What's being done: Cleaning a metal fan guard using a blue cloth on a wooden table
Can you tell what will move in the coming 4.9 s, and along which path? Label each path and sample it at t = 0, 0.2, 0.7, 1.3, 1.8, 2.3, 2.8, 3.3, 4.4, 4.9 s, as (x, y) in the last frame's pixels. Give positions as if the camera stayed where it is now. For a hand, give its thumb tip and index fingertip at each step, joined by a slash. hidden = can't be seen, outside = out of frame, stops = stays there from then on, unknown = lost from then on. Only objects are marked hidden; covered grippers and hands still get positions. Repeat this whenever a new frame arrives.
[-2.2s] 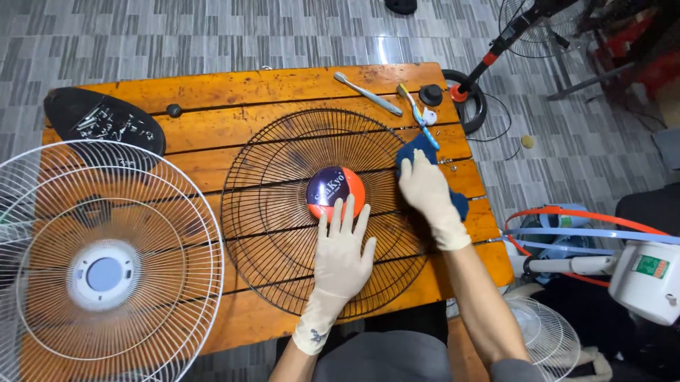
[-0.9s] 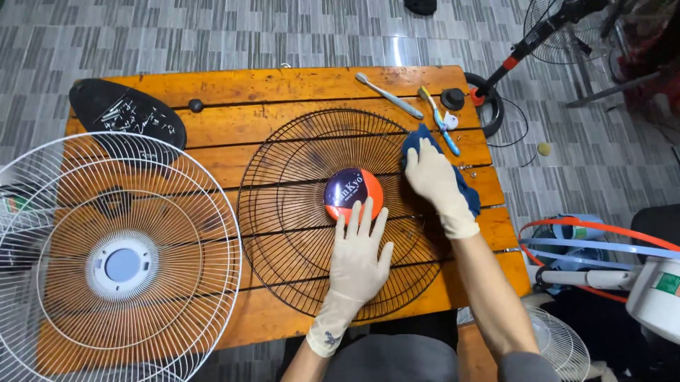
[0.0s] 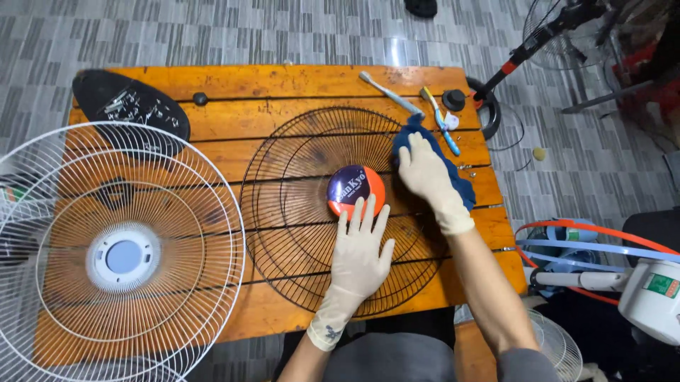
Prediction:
blue cloth: (431, 157) (426, 164) (427, 153) (427, 154) (427, 159) (431, 158) (428, 156) (423, 150) (414, 133) (400, 135)
right hand: (402, 149)/(412, 136) (379, 170)/(387, 152) (395, 137)/(404, 126) (397, 141)/(405, 126) (393, 156)/(403, 141) (406, 155)/(416, 144) (396, 146)/(402, 131) (386, 152)/(391, 134) (372, 120)/(378, 105) (360, 139)/(367, 120)

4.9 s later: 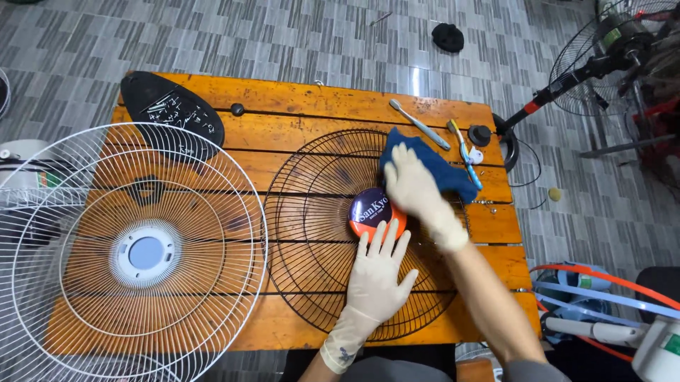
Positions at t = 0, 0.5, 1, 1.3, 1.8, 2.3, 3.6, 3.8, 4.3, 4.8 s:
blue cloth: (427, 166) (419, 168) (416, 164) (407, 149) (399, 148) (393, 151) (369, 145) (357, 137) (340, 139) (326, 140)
right hand: (387, 165)/(395, 147) (373, 185)/(383, 160) (373, 181)/(380, 160) (365, 151)/(369, 133) (361, 158)/(362, 137) (362, 179)/(360, 156) (342, 187)/(336, 166) (304, 159)/(297, 141) (302, 168)/(294, 150) (297, 176)/(287, 159)

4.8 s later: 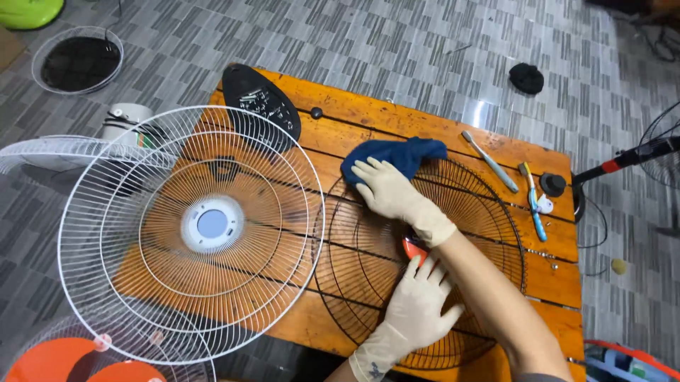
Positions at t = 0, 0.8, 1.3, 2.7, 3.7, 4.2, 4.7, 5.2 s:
blue cloth: (393, 158) (387, 172) (373, 171) (364, 190) (360, 204) (361, 214) (361, 222) (363, 194)
left hand: (461, 310)/(456, 275) (465, 311)/(461, 276) (463, 309)/(455, 277) (465, 303)/(451, 285) (463, 304)/(449, 300) (466, 315)/(453, 308) (448, 339)/(437, 315) (448, 340)/(446, 293)
right hand: (358, 186)/(351, 168) (353, 211)/(345, 188) (343, 215)/(333, 194) (350, 249)/(339, 230) (378, 268)/(364, 249) (371, 270)/(358, 233) (347, 280)/(332, 261) (347, 243)/(332, 226)

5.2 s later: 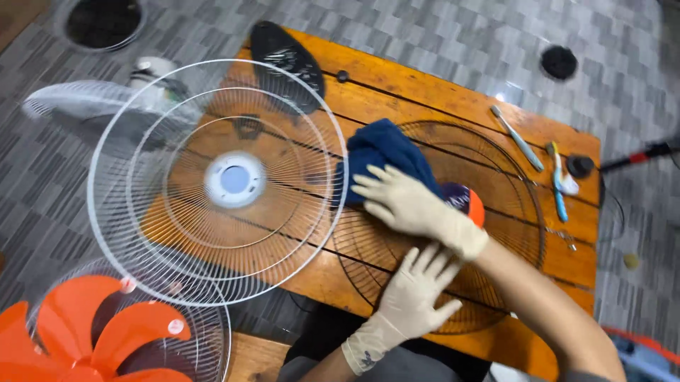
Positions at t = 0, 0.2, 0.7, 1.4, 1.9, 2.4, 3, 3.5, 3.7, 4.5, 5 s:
blue cloth: (385, 159) (393, 135) (500, 158) (535, 328) outside outside outside (521, 365) (509, 364) (459, 357) (405, 350)
black wire fan guard with orange and purple badge: (445, 220) (445, 222) (459, 227) (452, 229) (457, 227) (457, 227) (457, 227) (454, 228) (457, 225) (441, 218) (427, 225)
left hand: (460, 305)/(461, 261) (462, 303)/(462, 256) (468, 304)/(472, 260) (461, 303)/(467, 263) (407, 317)/(419, 308) (378, 327)/(381, 353) (367, 300)/(370, 289) (416, 320)/(416, 299) (411, 316)/(412, 298) (396, 329)/(395, 320) (395, 337)/(386, 332)
right hand: (366, 206)/(351, 190) (383, 160)/(379, 140) (525, 189)/(504, 170) (518, 357)/(509, 334) outside outside/(638, 373) (596, 368)/(629, 370) (565, 372)/(585, 365) outside/(565, 378) outside (463, 354)/(452, 338)

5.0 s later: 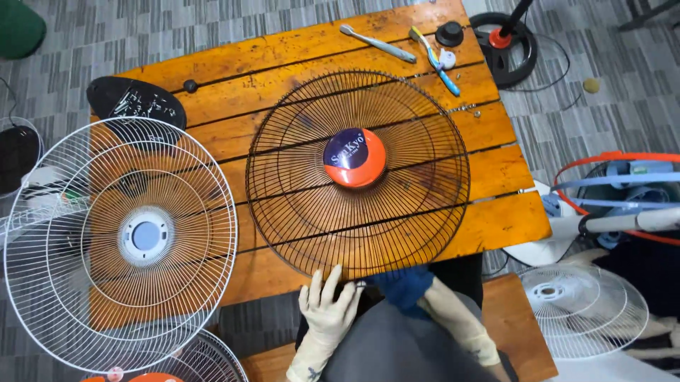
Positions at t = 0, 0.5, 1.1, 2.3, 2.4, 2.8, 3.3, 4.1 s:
blue cloth: (404, 286) (412, 270) (419, 232) (446, 242) (442, 244) (421, 235) (424, 229) (423, 235)
black wire fan guard with orange and purple badge: (357, 170) (363, 161) (365, 151) (359, 152) (355, 156) stops
left hand: (361, 285)/(352, 285) (349, 297)/(350, 298) (378, 254)/(400, 271) (370, 254)/(388, 262) (394, 257)/(398, 247) (391, 249)/(395, 263) (400, 250)/(406, 277) (397, 249)/(394, 276)
right hand: (453, 260)/(439, 253) (442, 225)/(431, 219) (454, 233)/(445, 223) (432, 254)/(424, 250) (425, 258)/(415, 246) (424, 244)/(420, 255) (423, 239)/(425, 232) (428, 221)/(426, 233)

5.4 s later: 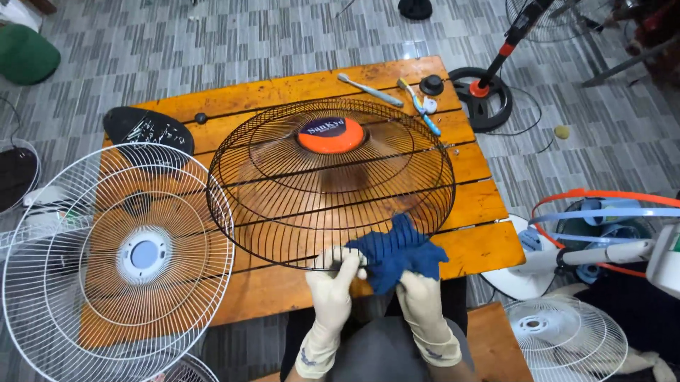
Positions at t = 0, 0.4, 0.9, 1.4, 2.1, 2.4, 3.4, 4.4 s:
blue cloth: (399, 255) (397, 256) (397, 256) (390, 249) (417, 251) (410, 243) (410, 247) (412, 241)
black wire fan guard with orange and purple badge: (331, 172) (330, 176) (328, 172) (330, 173) (344, 181) stops
left hand: (357, 254)/(352, 270) (371, 258)/(373, 261) (353, 249)/(356, 252) (352, 256)/(345, 265) (393, 267)/(395, 257) (384, 263)/(389, 255) (366, 261)/(371, 251) (376, 265)/(384, 256)
right hand: (404, 272)/(384, 263) (400, 246)/(391, 239) (385, 266)/(385, 264) (392, 259)/(390, 260) (405, 255)/(405, 235) (405, 250)/(402, 246) (402, 259)/(398, 248) (397, 250)/(396, 238)

